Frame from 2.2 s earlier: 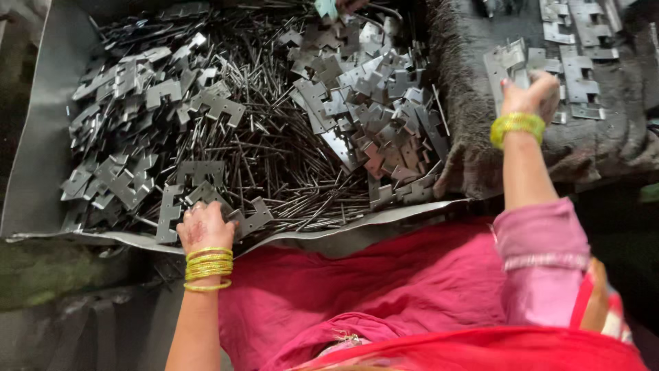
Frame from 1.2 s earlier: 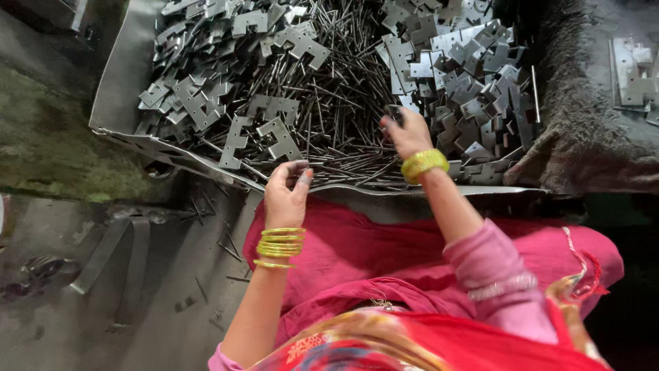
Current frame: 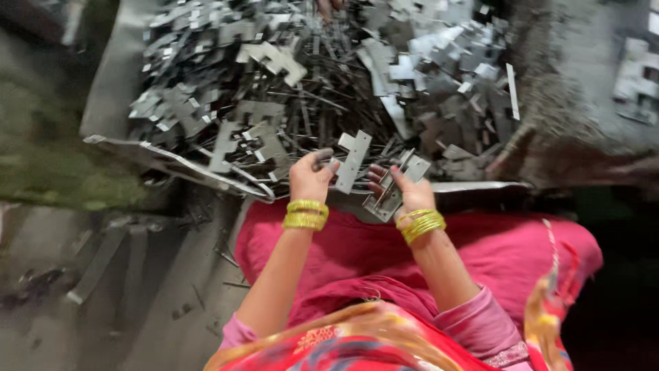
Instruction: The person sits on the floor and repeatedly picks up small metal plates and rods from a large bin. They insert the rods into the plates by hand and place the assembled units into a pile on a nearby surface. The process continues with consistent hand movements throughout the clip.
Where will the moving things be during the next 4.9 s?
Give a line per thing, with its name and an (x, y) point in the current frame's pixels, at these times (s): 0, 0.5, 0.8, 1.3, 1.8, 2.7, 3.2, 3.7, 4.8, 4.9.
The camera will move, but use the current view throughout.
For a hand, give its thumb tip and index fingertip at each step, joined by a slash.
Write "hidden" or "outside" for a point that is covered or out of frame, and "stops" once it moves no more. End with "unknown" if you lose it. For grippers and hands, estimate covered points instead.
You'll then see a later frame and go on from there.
notched steel hinge plate: (399, 187) (355, 162) (329, 181) (598, 62) (596, 70) (596, 70) hidden hidden hidden hidden
notched steel hinge plate: (352, 160) (339, 185) (327, 190) (594, 67) (594, 72) (594, 72) hidden hidden hidden hidden
notched steel hinge plate: (269, 146) (269, 146) (269, 146) (259, 146) (334, 165) (379, 114) (521, 161) (349, 181) (428, 133) (573, 84)
notched steel hinge plate: hidden hidden hidden hidden hidden hidden (423, 156) (325, 183) (423, 134) (568, 86)
notched steel hinge plate: (259, 111) (259, 111) (259, 111) (259, 111) (259, 111) (259, 111) (259, 111) (259, 111) (267, 115) (281, 109)
left hand: (340, 162)/(336, 150) (338, 182)/(338, 174) (314, 185)/(315, 174) (260, 152)/(247, 144) (327, 170)/(322, 160) (353, 151)/(353, 147) (401, 145)/(394, 143) (327, 141)/(328, 135) (275, 126)/(270, 120) (275, 122)/(271, 116)
right hand: (397, 166)/(392, 165) (348, 158)/(351, 150) (347, 187)/(352, 173) (578, 77)/(614, 83) (366, 150)/(356, 149) (393, 118)/(396, 122) (535, 144)/(524, 138) (358, 157)/(343, 159) (439, 146)/(447, 138) (563, 101)/(590, 99)

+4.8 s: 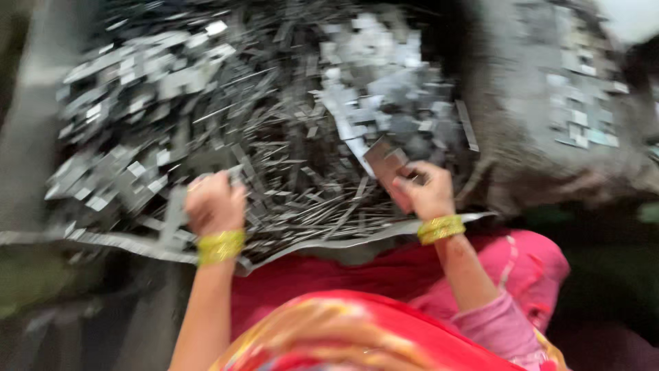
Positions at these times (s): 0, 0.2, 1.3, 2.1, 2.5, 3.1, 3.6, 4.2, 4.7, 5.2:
notched steel hinge plate: (390, 170) (501, 115) (544, 101) (544, 101) hidden hidden hidden hidden hidden hidden
notched steel hinge plate: (387, 173) (498, 117) (542, 103) (542, 103) hidden hidden hidden hidden hidden hidden
notched steel hinge plate: (229, 175) (247, 172) (352, 181) (436, 214) (346, 208) (248, 231) (274, 218) (521, 81) hidden hidden
notched steel hinge plate: hidden hidden hidden (362, 181) (339, 217) (260, 233) (283, 219) (515, 84) hidden hidden
notched steel hinge plate: (175, 216) (175, 216) (175, 216) (175, 216) (175, 216) (175, 216) (141, 216) (239, 228) (274, 223) (269, 208)
left hand: (236, 182)/(229, 176) (239, 182)/(233, 177) (234, 243)/(233, 238) (353, 192)/(345, 190) (336, 243)/(338, 230) (244, 249)/(244, 229) (208, 203)/(192, 195) (214, 224)/(217, 212) (238, 216)/(231, 201) (200, 237)/(200, 223)
right hand: (400, 179)/(406, 171) (495, 128)/(514, 124) (343, 186)/(345, 187) (435, 197)/(426, 191) (358, 192)/(334, 191) (268, 219)/(264, 189) (303, 222)/(299, 210) (514, 100)/(543, 90) (331, 198)/(328, 187) (285, 218)/(274, 209)

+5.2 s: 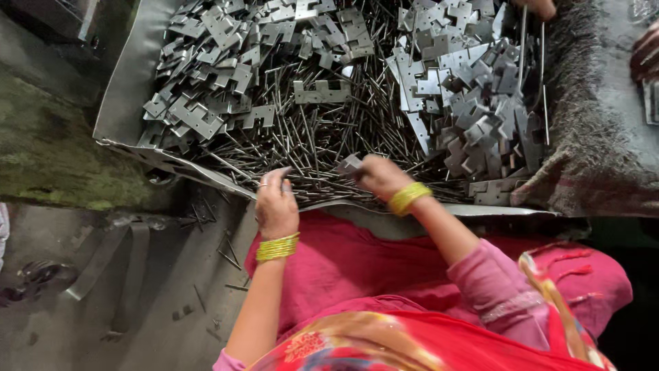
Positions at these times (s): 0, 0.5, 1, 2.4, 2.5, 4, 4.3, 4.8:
notched steel hinge plate: (351, 165) (394, 153) (595, 202) (438, 182) (496, 171) outside stops
notched steel hinge plate: hidden hidden hidden (433, 187) (489, 174) outside stops
notched steel hinge plate: (322, 92) (322, 92) (322, 92) hidden hidden (390, 134) (398, 143) (565, 213)
left hand: (285, 181)/(287, 170) (310, 174)/(310, 166) (451, 133)/(450, 124) (339, 98)/(335, 102) (338, 93)/(335, 96) (344, 165)/(349, 156) (341, 150)/(345, 140) (468, 104)/(454, 92)
right hand: (360, 180)/(350, 170) (392, 153)/(392, 156) (589, 182)/(580, 178) (452, 193)/(452, 190) (509, 179)/(514, 176) (402, 145)/(402, 145) (406, 147)/(406, 149) (548, 195)/(534, 191)

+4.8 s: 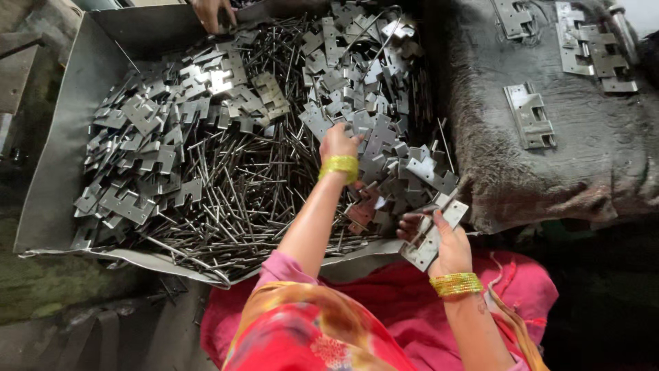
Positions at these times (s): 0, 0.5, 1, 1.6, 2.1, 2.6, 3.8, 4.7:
notched steel hinge plate: (435, 233) (337, 240) (263, 250) (420, 136) (469, 120) (469, 120) hidden hidden
thin steel rod: (432, 222) (332, 240) hidden hidden hidden hidden hidden hidden
notched steel hinge plate: (356, 126) (306, 221) (255, 264) (417, 139) (467, 121) (467, 121) hidden hidden
notched steel hinge plate: (187, 192) (187, 192) (187, 192) (173, 204) (322, 225) (273, 195) (295, 256) (234, 261)
notched steel hinge plate: hidden hidden hidden hidden hidden hidden (271, 269) (231, 267)
left hand: (361, 140)/(348, 131) (303, 230)/(296, 211) (278, 266)/(276, 245) (189, 209)/(158, 201) (321, 266)/(309, 232) (221, 283)/(201, 265) (265, 240)/(265, 223) (177, 220)/(178, 214)
right hand: (435, 212)/(424, 210) (344, 210)/(335, 206) (292, 232)/(295, 208) (429, 155)/(445, 146) (350, 201)/(340, 220) (290, 198)/(295, 194) (294, 236)/(284, 237) (258, 260)/(252, 251)

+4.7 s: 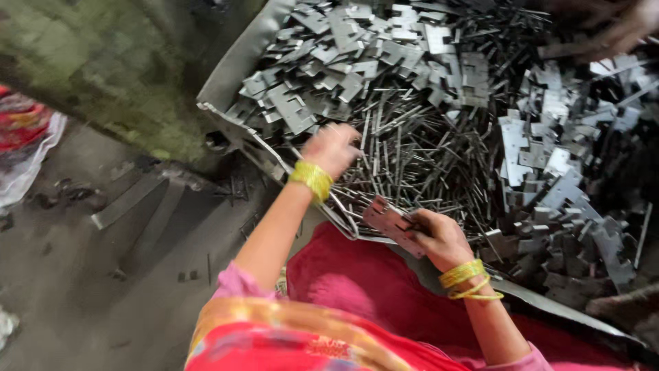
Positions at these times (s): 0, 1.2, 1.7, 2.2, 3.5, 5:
notched steel hinge plate: (396, 223) outside outside outside hidden hidden
notched steel hinge plate: (393, 227) outside outside outside hidden hidden
notched steel hinge plate: hidden (454, 196) (437, 200) (561, 319) (413, 218) outside
notched steel hinge plate: hidden hidden hidden hidden (404, 221) outside
left hand: (353, 148)/(354, 143) (397, 211)/(390, 199) (421, 192)/(423, 186) (574, 205)/(579, 197) (406, 213)/(407, 208) (372, 213)/(379, 209)
right hand: (410, 234)/(405, 222) (465, 212)/(461, 205) (458, 204)/(455, 202) (615, 310)/(599, 298) (423, 236)/(426, 223) (475, 216)/(470, 202)

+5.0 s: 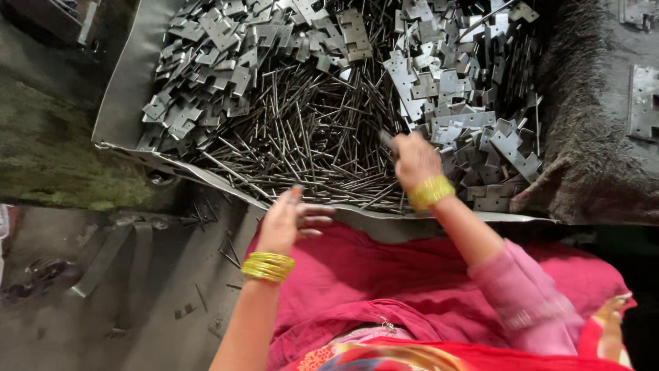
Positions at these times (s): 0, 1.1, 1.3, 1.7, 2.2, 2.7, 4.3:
notched steel hinge plate: (389, 141) (464, 192) (418, 185) (334, 178) (414, 182) outside outside
notched steel hinge plate: hidden (432, 142) (400, 196) (328, 189) (409, 186) outside outside
notched steel hinge plate: hidden hidden hidden hidden hidden (283, 152) (411, 159)
notched steel hinge plate: hidden hidden hidden hidden hidden (306, 156) (349, 163)
left hand: (297, 194)/(307, 187) (402, 128)/(400, 115) (394, 170)/(392, 158) (327, 193)/(330, 185) (247, 83)/(249, 91) (282, 169)/(276, 154) (391, 187)/(385, 164)
right hand: (399, 157)/(391, 146) (447, 173)/(446, 166) (428, 164)/(398, 160) (356, 157)/(370, 132) (423, 197)/(422, 186) outside (464, 162)/(447, 158)

